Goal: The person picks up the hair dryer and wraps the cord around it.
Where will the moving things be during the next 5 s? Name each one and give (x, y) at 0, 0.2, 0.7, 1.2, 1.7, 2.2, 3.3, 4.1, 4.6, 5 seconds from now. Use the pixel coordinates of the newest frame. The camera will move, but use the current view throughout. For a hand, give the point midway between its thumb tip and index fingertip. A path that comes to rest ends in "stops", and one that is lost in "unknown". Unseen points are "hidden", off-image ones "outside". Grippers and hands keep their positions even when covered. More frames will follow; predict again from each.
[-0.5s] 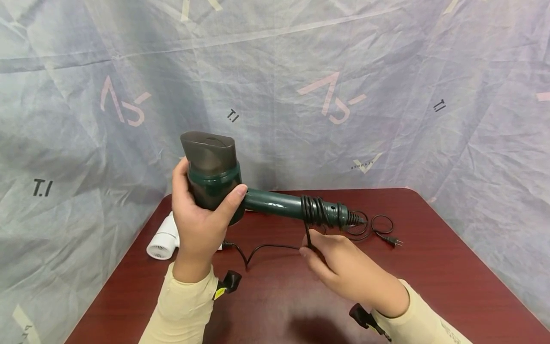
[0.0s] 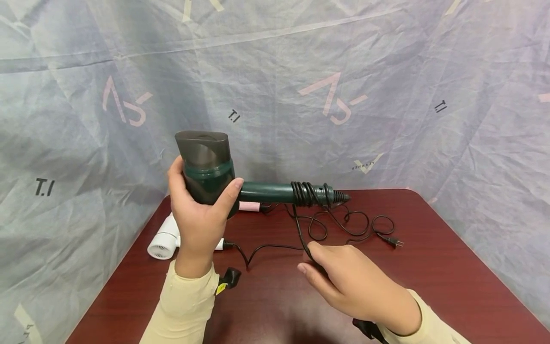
dark green hair dryer: (234, 187) (237, 188) (257, 198) (266, 204) (269, 216) (267, 219) (260, 203) (257, 198) (258, 198) (262, 204)
left hand: (217, 166) (222, 168) (244, 176) (257, 184) (262, 193) (259, 191) (247, 177) (245, 176) (247, 178) (254, 184)
right hand: (311, 272) (314, 270) (322, 253) (332, 240) (330, 234) (325, 230) unknown

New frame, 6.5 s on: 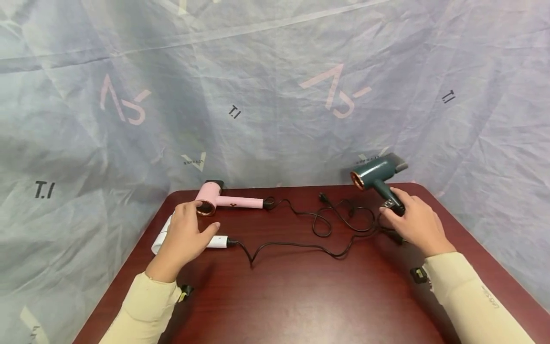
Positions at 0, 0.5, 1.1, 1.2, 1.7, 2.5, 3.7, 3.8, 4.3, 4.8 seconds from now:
white hair dryer: (166, 236) (166, 236) (185, 229) (184, 229) (183, 230) (183, 234) stops

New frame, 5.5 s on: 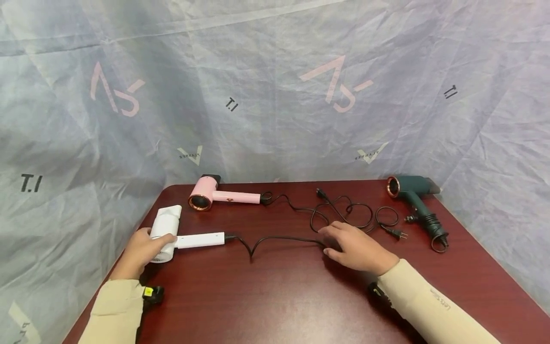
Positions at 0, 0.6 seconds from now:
white hair dryer: (170, 235) (182, 206)
left hand: (166, 235) (179, 207)

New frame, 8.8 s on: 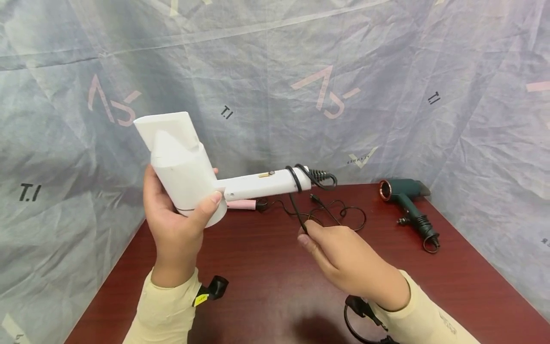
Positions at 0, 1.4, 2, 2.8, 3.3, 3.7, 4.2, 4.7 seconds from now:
white hair dryer: (199, 179) (209, 178) (235, 195) (240, 211) (232, 214) (228, 210) (219, 195) (196, 182)
left hand: (197, 174) (205, 172) (229, 189) (233, 204) (228, 206) (224, 200) (214, 186) (195, 175)
right hand: (308, 245) (322, 246) (329, 233) (322, 225) (311, 236) (306, 240) (302, 239) (303, 255)

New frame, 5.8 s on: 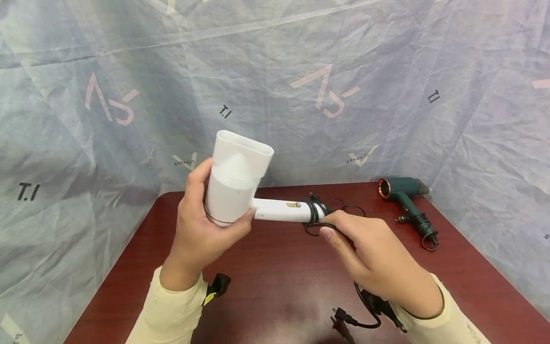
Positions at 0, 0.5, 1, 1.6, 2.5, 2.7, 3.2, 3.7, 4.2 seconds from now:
white hair dryer: (242, 192) (246, 206) (243, 211) (233, 207) (226, 199) (227, 196) (230, 192) (205, 179) (207, 178)
left hand: (236, 187) (241, 200) (238, 204) (229, 198) (221, 189) (221, 186) (222, 184) (197, 172) (202, 171)
right hand: (320, 235) (329, 230) (328, 238) (316, 235) (310, 243) (309, 245) (305, 242) (287, 248) (305, 254)

